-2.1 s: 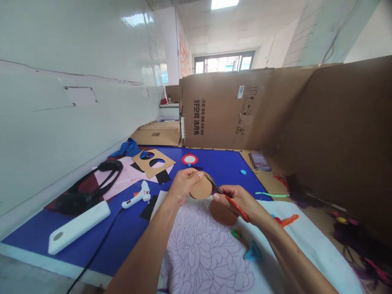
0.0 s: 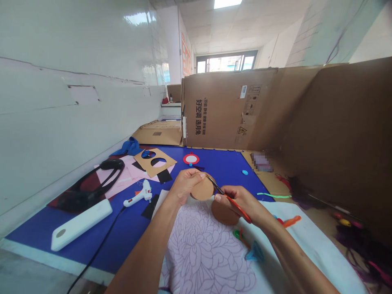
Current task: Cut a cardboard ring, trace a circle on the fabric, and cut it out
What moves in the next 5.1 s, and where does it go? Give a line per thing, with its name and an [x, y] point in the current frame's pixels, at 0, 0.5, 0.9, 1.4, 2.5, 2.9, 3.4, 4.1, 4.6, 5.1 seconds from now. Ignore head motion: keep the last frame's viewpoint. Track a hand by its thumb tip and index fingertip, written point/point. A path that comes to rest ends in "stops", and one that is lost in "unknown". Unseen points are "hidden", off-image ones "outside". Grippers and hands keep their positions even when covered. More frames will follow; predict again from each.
red-handled scissors: [228, 198] [229, 197] [229, 197] [228, 199] [228, 198] [228, 197] [231, 200] [242, 183] [226, 180] [226, 180]
cardboard ring: [202, 188] [205, 186] [204, 187] [204, 188] [203, 188] [203, 187] [201, 184] [195, 174] [196, 174] [203, 176]
left hand: [207, 174]/[204, 179] [208, 172]/[205, 178] [208, 173]/[207, 179] [207, 174]/[206, 179] [206, 174]/[205, 179] [206, 173]/[204, 179] [204, 171]/[201, 177] [192, 163]/[191, 165] [193, 163]/[193, 165] [201, 166]/[201, 168]
right hand: [212, 198]/[225, 204] [214, 196]/[227, 202] [214, 198]/[229, 203] [213, 199]/[230, 202] [213, 199]/[226, 204] [213, 199]/[226, 204] [214, 202]/[229, 205] [243, 184]/[239, 181] [224, 175]/[224, 174] [212, 175]/[216, 179]

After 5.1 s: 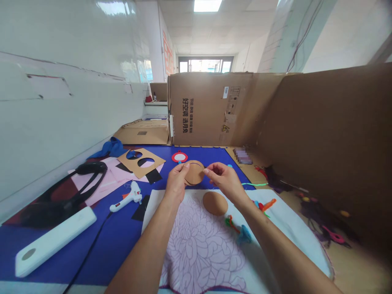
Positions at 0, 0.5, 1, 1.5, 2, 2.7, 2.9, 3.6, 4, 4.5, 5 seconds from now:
cardboard ring: [194, 172] [194, 178] [205, 182] [214, 198] [217, 203] [214, 183] [214, 181] [212, 177] stops
large cardboard disc: [215, 203] [215, 203] [215, 203] [215, 203] [219, 204] [215, 185] [215, 184] [212, 179] stops
small cardboard disc: [195, 173] [208, 178] [217, 177] [224, 176] stops
left hand: [192, 162]/[192, 165] [194, 168]/[194, 172] [201, 175]/[205, 176] [207, 183]/[206, 183] [208, 209]/[206, 201] [205, 182]/[205, 179] [207, 182]/[206, 180] [205, 182]/[204, 178] [205, 179]/[204, 178] [204, 179]/[204, 178] [201, 179]/[202, 177]
right hand: [203, 170]/[206, 174] [212, 176]/[218, 180] [216, 177]/[218, 178] [219, 191]/[223, 192] [220, 200]/[223, 195] [216, 179]/[223, 180] [216, 175]/[225, 177] [218, 172]/[218, 175] [219, 172]/[220, 176] stops

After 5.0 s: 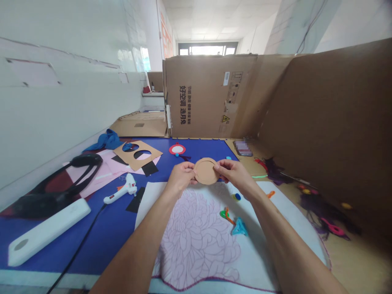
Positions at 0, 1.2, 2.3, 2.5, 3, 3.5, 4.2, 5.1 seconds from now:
cardboard ring: [206, 171] [196, 159] [191, 156] stops
large cardboard disc: [206, 172] [196, 160] [191, 157] stops
small cardboard disc: [221, 169] [221, 169] [218, 168] [218, 168] [219, 167] [218, 167] [210, 171] [199, 222]
left hand: [197, 171]/[198, 170] [191, 164]/[189, 163] [185, 161]/[184, 161] stops
right hand: [212, 166]/[215, 170] [227, 154]/[227, 160] [220, 173]/[223, 173] [221, 173]/[223, 173] [221, 171]/[223, 175] [219, 171]/[223, 172] [212, 169]/[215, 175] [199, 217]/[198, 217]

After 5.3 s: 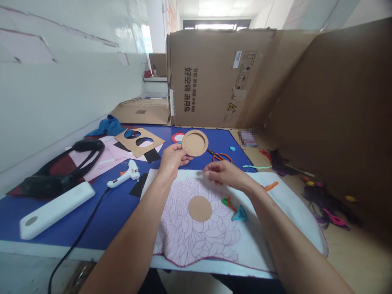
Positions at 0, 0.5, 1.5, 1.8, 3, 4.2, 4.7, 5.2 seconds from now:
cardboard ring: [195, 143] [202, 150] [205, 154] [204, 155] [199, 156] [204, 154] [205, 153] [205, 151]
large cardboard disc: [195, 144] [202, 150] [205, 155] [204, 156] [198, 158] [204, 155] [205, 154] [205, 152]
left hand: [188, 149]/[188, 148] [196, 155]/[194, 154] [199, 152]/[196, 156] [198, 151]/[194, 154] [196, 152]/[194, 154] [197, 154]/[196, 155] stops
right hand: [203, 176]/[204, 177] [215, 148]/[214, 152] [212, 155]/[215, 158] [210, 156]/[215, 160] [201, 165]/[206, 146] [212, 151]/[214, 156] stops

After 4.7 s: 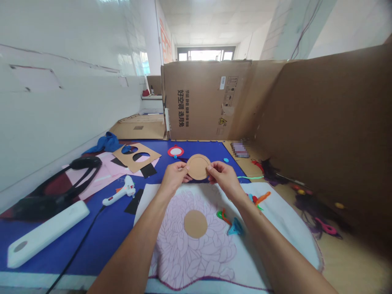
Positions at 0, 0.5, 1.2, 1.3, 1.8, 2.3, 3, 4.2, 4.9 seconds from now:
cardboard ring: [198, 167] [198, 165] [200, 164] [199, 164] [200, 162] [199, 163] [198, 164] [191, 161] [196, 162]
large cardboard disc: [198, 167] [198, 166] [200, 165] [199, 164] [200, 163] [199, 164] [198, 165] [191, 162] [193, 163]
small cardboard disc: [195, 223] [195, 223] [195, 223] [195, 223] [195, 223] [195, 223] [195, 223] [194, 226] [203, 164]
left hand: [193, 166]/[190, 169] [194, 167]/[190, 170] [194, 166]/[191, 169] [193, 167]/[191, 169] [191, 160]/[190, 163] [192, 162]/[190, 163] [190, 163]/[189, 165] [183, 161]/[182, 163] [190, 162]/[189, 165]
right hand: [204, 166]/[208, 170] [205, 164]/[208, 168] [206, 163]/[209, 168] [206, 163]/[209, 167] [207, 164]/[210, 167] [206, 164]/[209, 168] [206, 164]/[210, 168] [198, 232]/[197, 215] [210, 162]/[215, 164]

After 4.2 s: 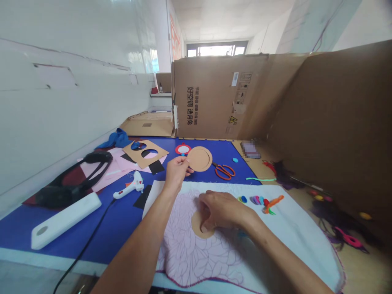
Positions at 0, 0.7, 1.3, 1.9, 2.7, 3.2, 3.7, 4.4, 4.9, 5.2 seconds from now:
cardboard ring: [200, 159] [205, 160] [211, 164] [211, 164] [210, 165] [210, 165] [192, 153] [167, 145] [170, 145] [173, 146]
large cardboard disc: [200, 160] [201, 161] hidden hidden hidden hidden [192, 154] [167, 145] [170, 146] [173, 147]
small cardboard disc: [202, 225] [213, 163] [211, 164] [211, 164] [211, 165] [211, 164] [218, 165] [218, 169] [210, 175] [210, 174]
left hand: [191, 159]/[190, 161] [199, 160]/[197, 163] [203, 164]/[203, 165] [203, 165]/[202, 166] [203, 164]/[202, 166] [203, 165]/[202, 166] [186, 156]/[184, 158] [162, 152]/[160, 152] [165, 152]/[163, 152] [169, 151]/[166, 154]
right hand: [205, 231]/[204, 214] [219, 161]/[224, 163] [217, 162]/[222, 165] [216, 162]/[221, 166] [218, 162]/[222, 166] [217, 163]/[221, 163] [222, 163]/[228, 167] [222, 168]/[227, 171] [215, 173]/[220, 175] [214, 173]/[220, 175]

